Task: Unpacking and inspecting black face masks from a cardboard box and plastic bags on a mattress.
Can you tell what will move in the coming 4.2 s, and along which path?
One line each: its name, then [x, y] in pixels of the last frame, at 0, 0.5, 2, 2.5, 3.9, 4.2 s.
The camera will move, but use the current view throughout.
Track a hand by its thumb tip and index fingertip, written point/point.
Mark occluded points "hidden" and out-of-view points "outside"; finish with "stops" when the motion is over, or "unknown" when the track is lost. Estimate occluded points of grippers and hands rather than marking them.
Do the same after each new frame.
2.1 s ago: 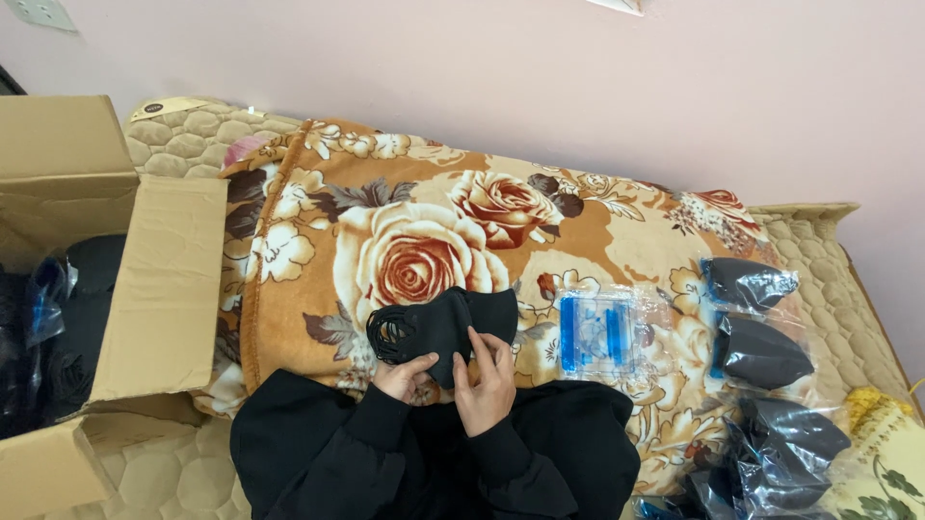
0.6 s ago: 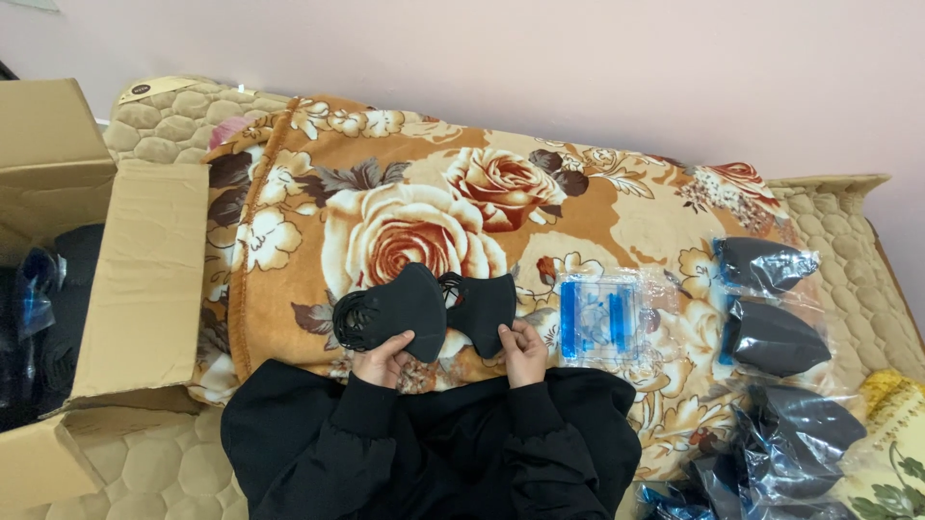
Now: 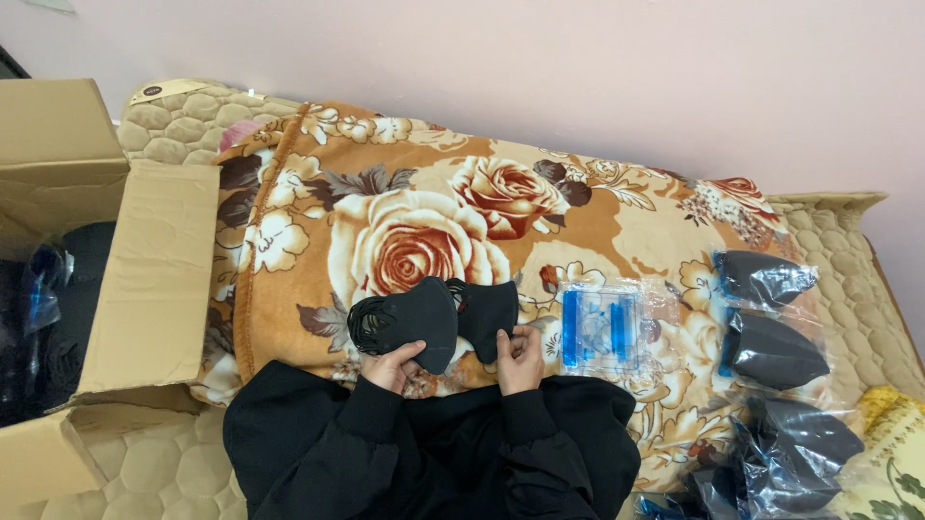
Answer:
black face mask: hidden hidden [434, 325] [443, 314] [487, 313] [488, 314]
right hand: [505, 332]/[512, 332] [503, 333]/[509, 336] [452, 336]/[462, 321] [453, 341]/[451, 330] [503, 327]/[525, 321] [502, 327]/[524, 320]

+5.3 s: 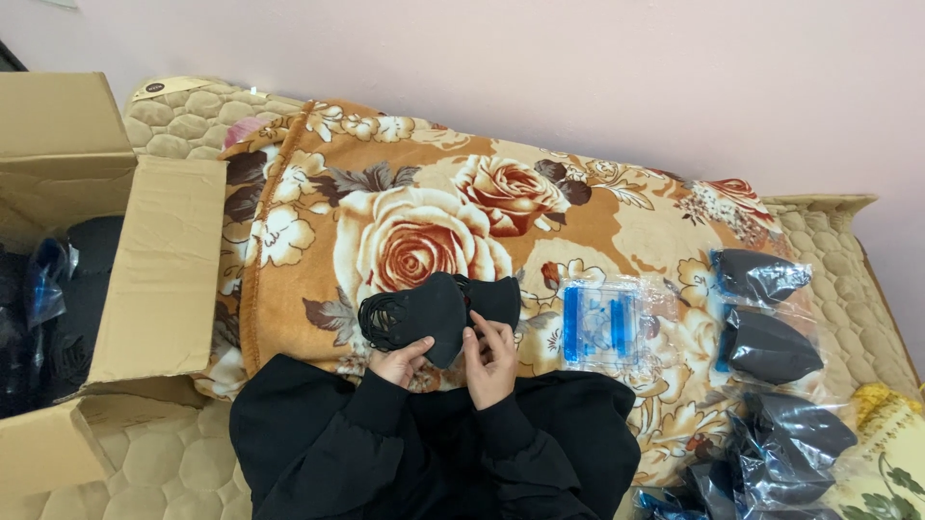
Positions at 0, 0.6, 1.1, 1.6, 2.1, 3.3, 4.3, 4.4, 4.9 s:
stack of black face masks: [415, 318] [410, 319] [409, 319] [401, 308] [400, 311] [403, 313] [404, 333] [407, 334] [411, 336]
black face mask: [437, 316] [445, 313] [451, 310] [465, 327] [487, 309] stops
left hand: [440, 339]/[418, 331] [442, 346]/[417, 329] [447, 343]/[425, 321] [419, 339]/[406, 322] [422, 333]/[405, 315] [424, 331]/[417, 324] [426, 339]/[412, 337] [433, 345]/[389, 348] [432, 355]/[423, 349]
right hand: [472, 330]/[471, 314] [455, 335]/[458, 325] [461, 336]/[462, 330] [492, 334]/[494, 329] [510, 323]/[511, 320] [506, 322]/[519, 309] [466, 340]/[463, 328] [456, 341]/[461, 319] [444, 353]/[455, 326]

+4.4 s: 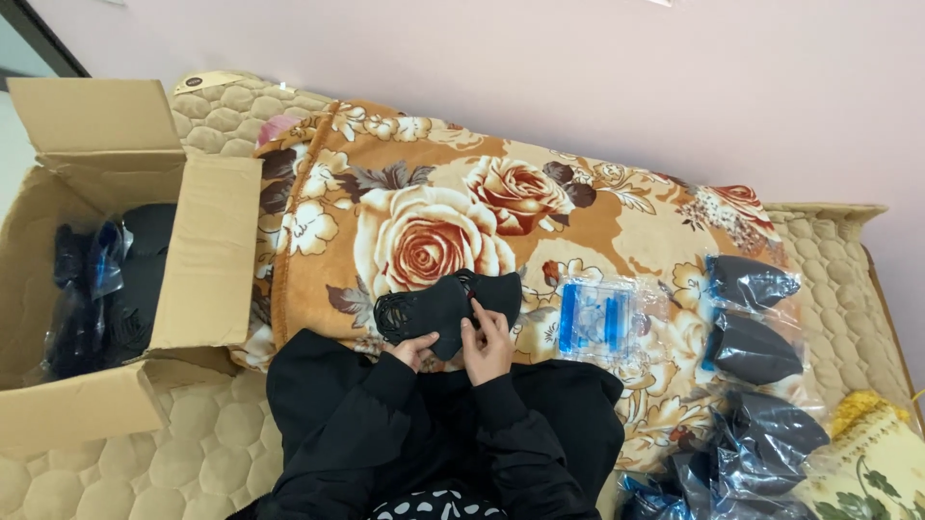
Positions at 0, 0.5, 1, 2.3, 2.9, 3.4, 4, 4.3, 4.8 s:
stack of black face masks: [425, 315] [428, 316] [423, 318] [403, 307] [407, 311] [408, 309] [416, 310] stops
black face mask: [444, 312] [446, 314] [445, 313] [488, 301] [488, 302] [487, 299] [491, 296] [496, 290] [496, 290]
left hand: [447, 325]/[408, 327] [446, 333]/[438, 329] [446, 331]/[439, 327] [419, 320]/[419, 314] [422, 325]/[421, 319] [425, 322]/[424, 317] [433, 325]/[431, 320] stops
right hand: [468, 320]/[473, 300] [457, 330]/[468, 306] [457, 330]/[467, 312] [512, 306]/[516, 306] [509, 306]/[514, 309] [506, 305]/[518, 308] [501, 309]/[511, 309] [475, 310]/[473, 299] [454, 324]/[467, 295]

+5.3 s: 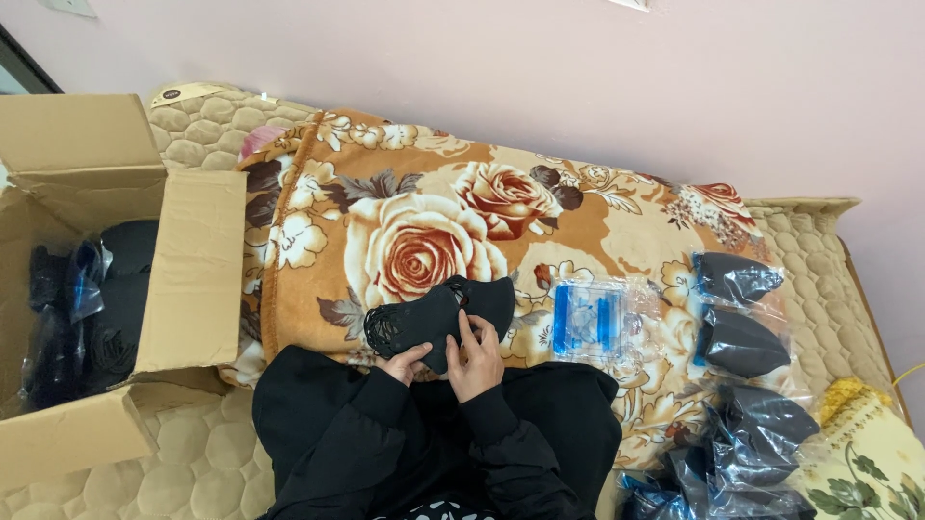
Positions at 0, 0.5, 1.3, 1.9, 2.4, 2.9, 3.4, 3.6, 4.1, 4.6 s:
black face mask: [437, 322] [439, 320] [439, 311] [486, 304] [484, 308] [484, 306] [485, 307] [485, 307] [487, 306] [491, 298]
left hand: [434, 339]/[430, 334] [435, 341]/[433, 335] [436, 332]/[429, 325] [414, 327]/[415, 321] [412, 323]/[409, 316] [417, 326]/[410, 318] [423, 330]/[403, 323] [423, 331]/[416, 324] [424, 329]/[422, 324] [434, 327]/[424, 325]
right hand: [450, 336]/[460, 310] [450, 336]/[461, 308] [449, 335]/[451, 339] [502, 312]/[502, 309] [505, 314]/[504, 315] [503, 312]/[511, 314] [501, 311]/[515, 313] [501, 311]/[515, 315] [506, 316]/[516, 318] [456, 326]/[463, 303]

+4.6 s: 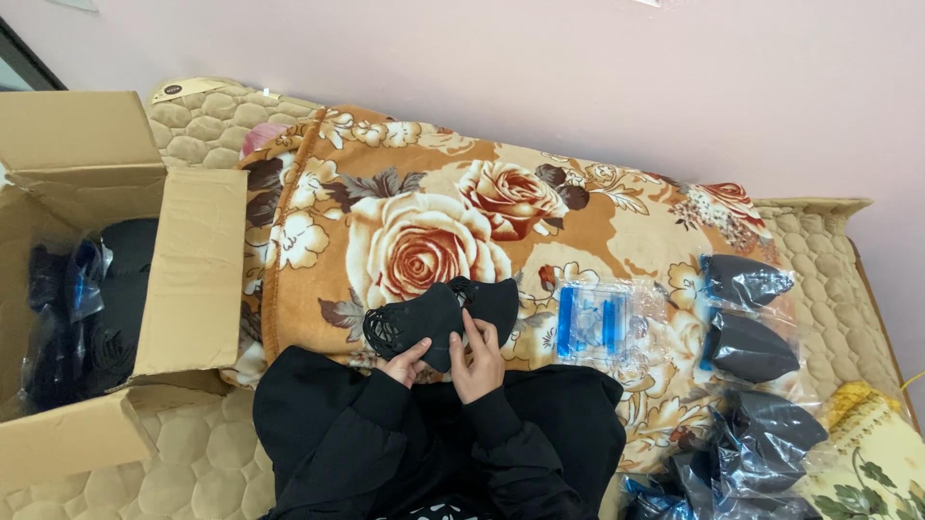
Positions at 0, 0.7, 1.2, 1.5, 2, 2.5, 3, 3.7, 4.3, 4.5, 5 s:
black face mask: [437, 321] [440, 320] [445, 329] [483, 312] [487, 312] [487, 311] [488, 310] [488, 311] [494, 306] stops
left hand: [435, 332]/[425, 330] [439, 331]/[396, 336] [436, 333]/[410, 331] [434, 327]/[405, 325] [434, 324]/[409, 327] [434, 328]/[411, 325] [434, 326]/[415, 332] stops
right hand: [457, 334]/[464, 310] [444, 346]/[445, 340] [461, 338]/[461, 329] [502, 321]/[502, 318] [505, 326]/[506, 326] [503, 323]/[513, 320] [503, 323]/[518, 320] [502, 323]/[519, 321] [457, 333]/[463, 309] [450, 340]/[463, 308] [442, 344]/[443, 337]

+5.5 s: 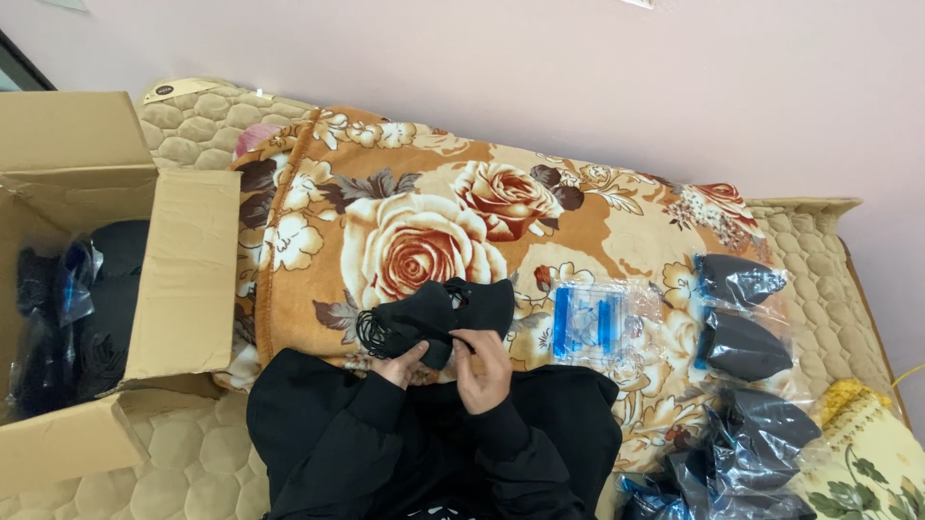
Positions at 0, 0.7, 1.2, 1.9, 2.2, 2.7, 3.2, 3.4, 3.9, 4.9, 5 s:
black face mask: [441, 331] [484, 311] [483, 312] [482, 311] [482, 312] [488, 305] [488, 305] [488, 305] [488, 305] hidden hidden
black face mask: hidden hidden hidden hidden hidden hidden [433, 325] [434, 325] [438, 321] [490, 310] [486, 311]
left hand: [438, 334]/[417, 331] [419, 328]/[413, 321] [426, 333]/[413, 329] [427, 334]/[413, 326] [428, 333]/[421, 328] [440, 330]/[413, 330] [435, 343]/[422, 334] [432, 340]/[426, 334] [435, 339]/[424, 335] [437, 323]/[415, 329] [432, 324]/[413, 329]
right hand: [458, 339]/[450, 330] [501, 320]/[504, 320] [499, 323]/[514, 321] [499, 323]/[515, 320] [498, 323]/[515, 320] [480, 325]/[485, 323] [453, 339]/[460, 313] [452, 339]/[458, 319] [444, 342]/[448, 340] [510, 319]/[508, 323] [505, 320]/[505, 324]

